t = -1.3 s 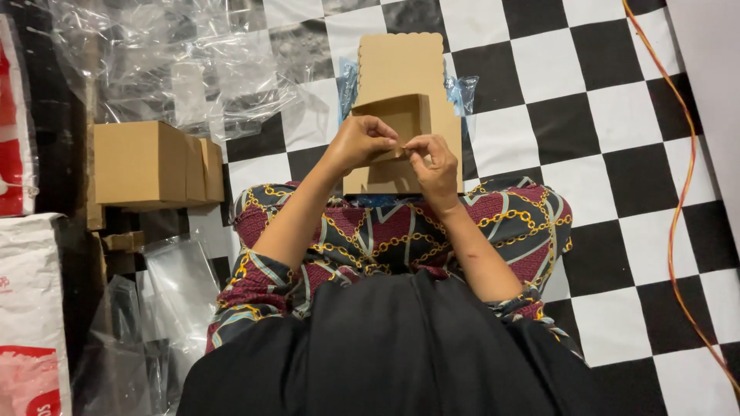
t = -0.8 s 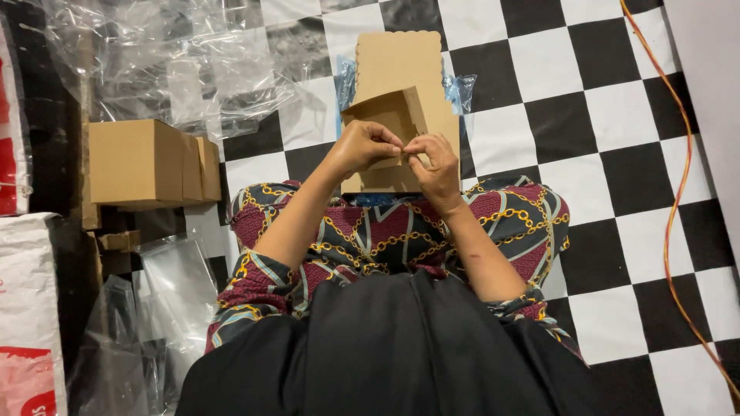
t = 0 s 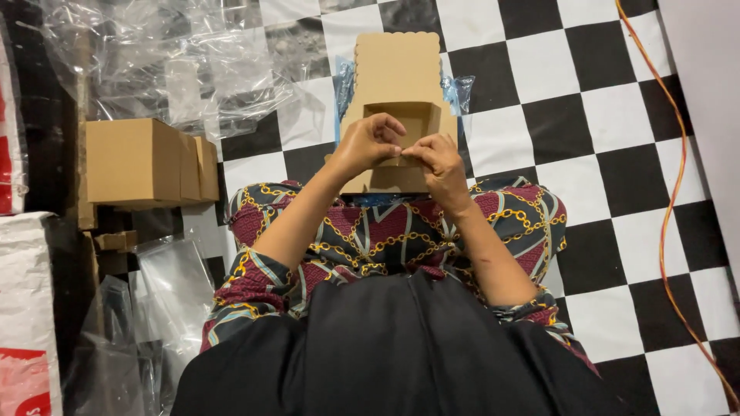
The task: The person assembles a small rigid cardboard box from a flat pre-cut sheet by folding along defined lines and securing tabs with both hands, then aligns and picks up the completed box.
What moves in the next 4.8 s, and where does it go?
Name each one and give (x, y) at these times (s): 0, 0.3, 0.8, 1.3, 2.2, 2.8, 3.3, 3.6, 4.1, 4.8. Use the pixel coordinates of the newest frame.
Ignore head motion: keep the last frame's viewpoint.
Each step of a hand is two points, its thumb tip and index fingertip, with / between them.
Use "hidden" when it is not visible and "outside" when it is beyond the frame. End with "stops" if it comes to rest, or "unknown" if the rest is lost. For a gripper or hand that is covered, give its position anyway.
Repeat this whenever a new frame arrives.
small brown cardboard box: (399, 136) (399, 138) (395, 143) (393, 152) (408, 155) (401, 148) (403, 155) (408, 149) (406, 131) (410, 138)
left hand: (400, 153)/(405, 133) (403, 153)/(407, 133) (403, 158)/(414, 136) (404, 140)/(411, 129) (398, 172)/(407, 154) (404, 151)/(405, 142) (379, 163)/(376, 147) (381, 150)/(365, 141) (394, 125)/(379, 101) (386, 104)/(384, 107)
right hand: (411, 155)/(405, 155) (409, 156)/(408, 155) (409, 156)/(409, 149) (398, 150)/(410, 131) (386, 165)/(391, 148) (401, 161)/(402, 134) (442, 144)/(444, 130) (434, 165)/(448, 144) (431, 131)/(442, 120) (439, 120)/(449, 108)

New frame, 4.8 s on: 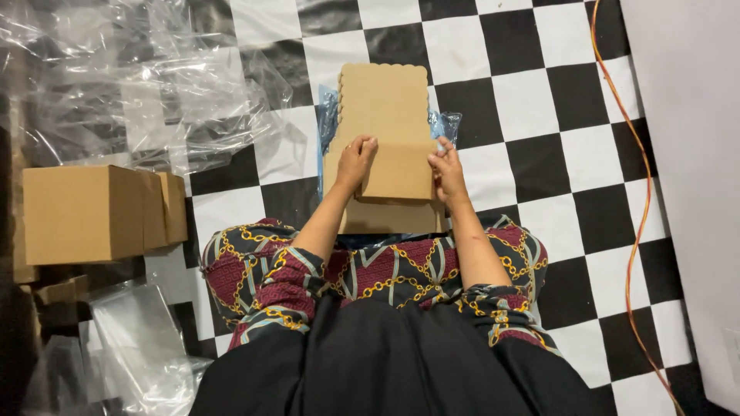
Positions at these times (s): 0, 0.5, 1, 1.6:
small brown cardboard box: (399, 171) (382, 209) (303, 268) (31, 202)
left hand: (376, 139)/(373, 138) (342, 196)/(335, 164) (240, 285)/(226, 248) (55, 246)/(54, 238)
right hand: (428, 154)/(438, 141) (422, 202)/(425, 174) (345, 280)/(355, 234) (88, 163)/(78, 138)

